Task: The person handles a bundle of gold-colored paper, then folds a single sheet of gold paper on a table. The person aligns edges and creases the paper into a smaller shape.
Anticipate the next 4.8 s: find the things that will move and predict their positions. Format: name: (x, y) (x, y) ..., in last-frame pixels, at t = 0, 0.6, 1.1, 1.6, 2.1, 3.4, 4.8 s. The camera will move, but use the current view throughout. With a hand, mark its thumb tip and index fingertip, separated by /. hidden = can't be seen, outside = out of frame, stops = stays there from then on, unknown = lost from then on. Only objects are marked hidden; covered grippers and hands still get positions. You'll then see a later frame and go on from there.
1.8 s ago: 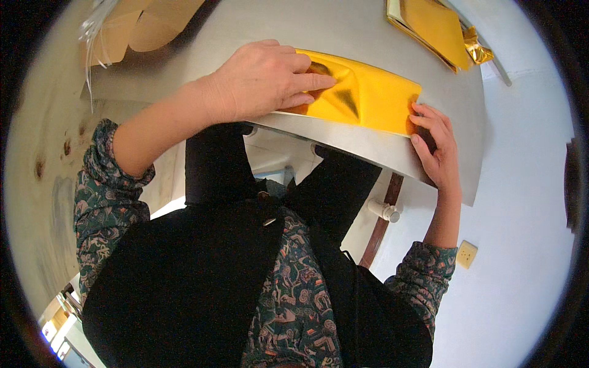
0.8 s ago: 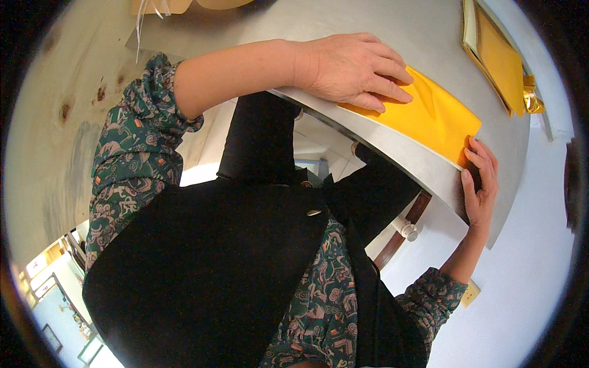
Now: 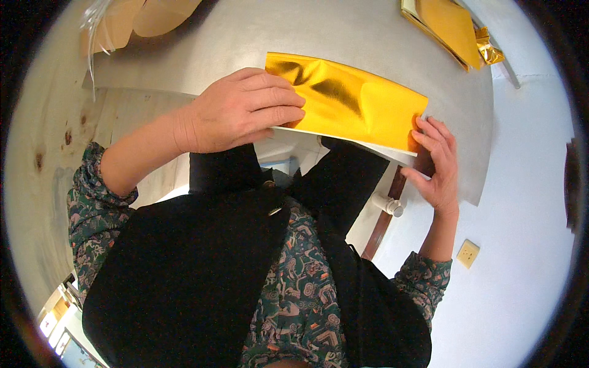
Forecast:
shiny gold paper sheet: (348, 99) (358, 106) (357, 107) (356, 100) (355, 104) (355, 108) (361, 115)
left hand: (271, 127)/(293, 111) (312, 55)/(319, 32) (306, 57)/(308, 51) (295, 33)/(298, 41) (291, 41)/(293, 50) (288, 44)/(289, 52) (266, 41)/(266, 50)
right hand: (405, 163)/(414, 135) (440, 139)/(436, 137) (441, 137)/(439, 134) (450, 143)/(448, 138) (454, 147)/(451, 142) (449, 146)/(446, 146) (441, 142)/(439, 141)

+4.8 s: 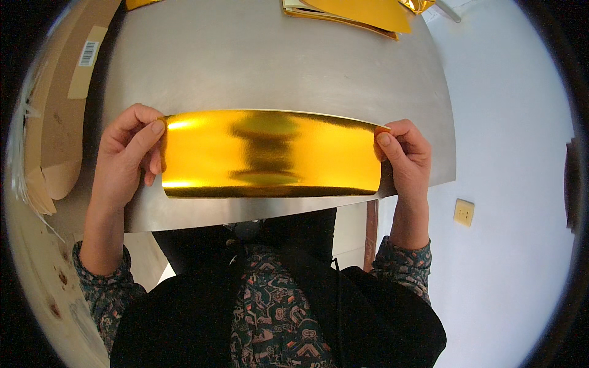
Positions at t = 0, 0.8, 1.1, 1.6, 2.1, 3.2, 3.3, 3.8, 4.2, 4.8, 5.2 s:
shiny gold paper sheet: (271, 154) (274, 156) (271, 151) (276, 153) (274, 156) (284, 131) (285, 131) (281, 131) (267, 150) (272, 140) (264, 141)
left hand: (158, 119)/(163, 126) (158, 123)/(162, 129) (163, 121)/(165, 132) (181, 126)/(183, 136) (188, 143)/(184, 137) (242, 138)/(238, 121) (243, 141)/(239, 122) (243, 164)/(237, 115) (241, 162)/(236, 110) unknown
right hand: (380, 137)/(378, 136) (380, 136)/(376, 136) (381, 133)/(379, 138) (387, 133)/(386, 142) (373, 121)/(376, 135) (355, 107)/(364, 116) (354, 107)/(363, 116) (356, 106)/(363, 110) (208, 230)/(203, 174) (296, 209)/(319, 164) (293, 164)/(297, 120)

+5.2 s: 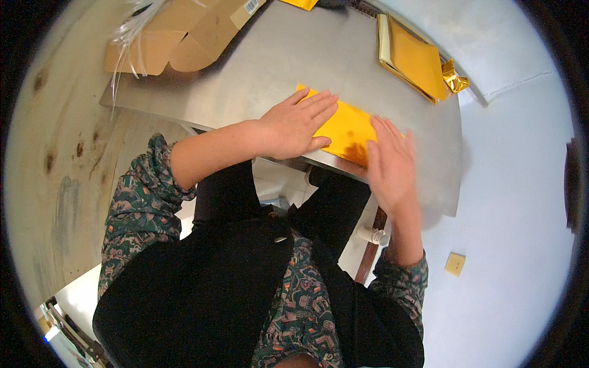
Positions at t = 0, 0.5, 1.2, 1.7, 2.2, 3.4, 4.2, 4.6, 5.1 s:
shiny gold paper sheet: (348, 130) (345, 131) (330, 118) (331, 124) (336, 126) (335, 141) (345, 160) (352, 136) (344, 128)
left hand: (324, 141)/(334, 103) (323, 141)/(334, 103) (335, 196)/(350, 158) (278, 170)/(285, 136) (307, 146)/(323, 116) (276, 140)/(294, 106) (285, 156)/(308, 143) (302, 103)/(304, 89) (318, 130)/(331, 111)
right hand: (365, 149)/(374, 125) (369, 149)/(378, 121) (371, 146)/(376, 121) (370, 147)/(375, 120) (369, 151)/(375, 123) (375, 169)/(390, 140) (387, 192)/(382, 175) (403, 139)/(405, 126) (372, 131)/(377, 110)

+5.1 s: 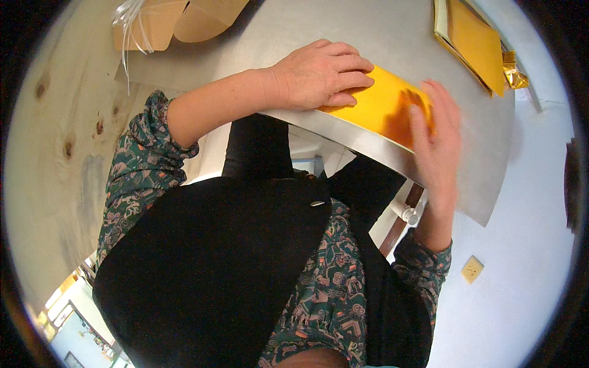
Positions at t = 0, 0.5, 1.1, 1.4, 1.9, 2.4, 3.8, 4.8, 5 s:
shiny gold paper sheet: (379, 101) (384, 106) (386, 108) (385, 107) (390, 108) (393, 109) (390, 103) (400, 126) (400, 124)
left hand: (348, 99)/(366, 79) (342, 108)/(366, 79) (338, 102)/(357, 76) (337, 100)/(356, 74) (335, 99)/(356, 73) (400, 138)/(422, 112) (322, 93)/(348, 58) (318, 117)/(335, 89) (319, 113)/(339, 86)
right hand: (413, 112)/(423, 87) (388, 120)/(406, 89) (432, 135)/(438, 110) (432, 140)/(436, 111) (431, 145)/(436, 113) (432, 148)/(438, 114) (439, 148)/(444, 115) (378, 146)/(386, 133) (378, 146)/(391, 122)

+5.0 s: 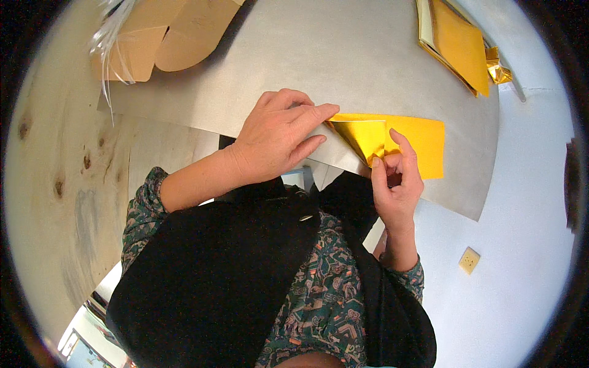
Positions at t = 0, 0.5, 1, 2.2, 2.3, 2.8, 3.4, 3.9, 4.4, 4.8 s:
left hand: (318, 137)/(336, 110) (313, 138)/(330, 120) (312, 142)/(332, 121) (312, 155)/(331, 123) (313, 155)/(330, 123) (307, 153)/(326, 124) (305, 155)/(325, 124) (305, 155)/(327, 124) (309, 154)/(331, 125) (313, 157)/(333, 127)

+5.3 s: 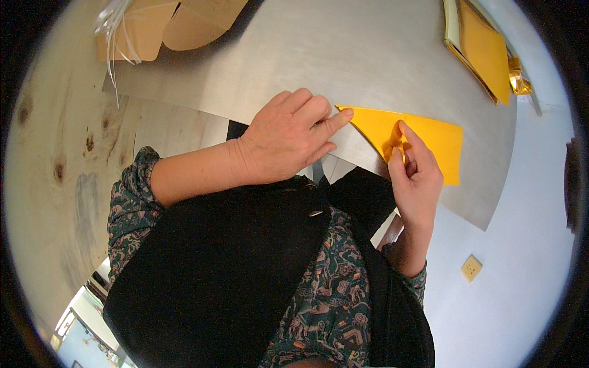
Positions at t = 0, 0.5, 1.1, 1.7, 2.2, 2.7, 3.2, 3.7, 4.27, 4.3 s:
shiny gold paper sheet: (411, 143) (412, 143) (413, 140) (416, 145) (413, 153) (412, 155) (410, 151) (409, 145) stops
left hand: (326, 147)/(345, 114) (323, 148)/(348, 115) (323, 152)/(345, 116) (325, 157)/(348, 120) (324, 161)/(348, 126) (331, 165)/(351, 133) (331, 163)/(353, 125) (329, 155)/(347, 116) (322, 143)/(347, 106) (321, 142)/(346, 106)
right hand: (395, 152)/(402, 129) (396, 155)/(403, 129) (399, 159)/(404, 130) (401, 162)/(407, 135) (397, 166)/(405, 141) (395, 162)/(404, 137) (382, 159)/(392, 133) (368, 188)/(378, 157) (380, 194)/(389, 166) (381, 194)/(389, 165)

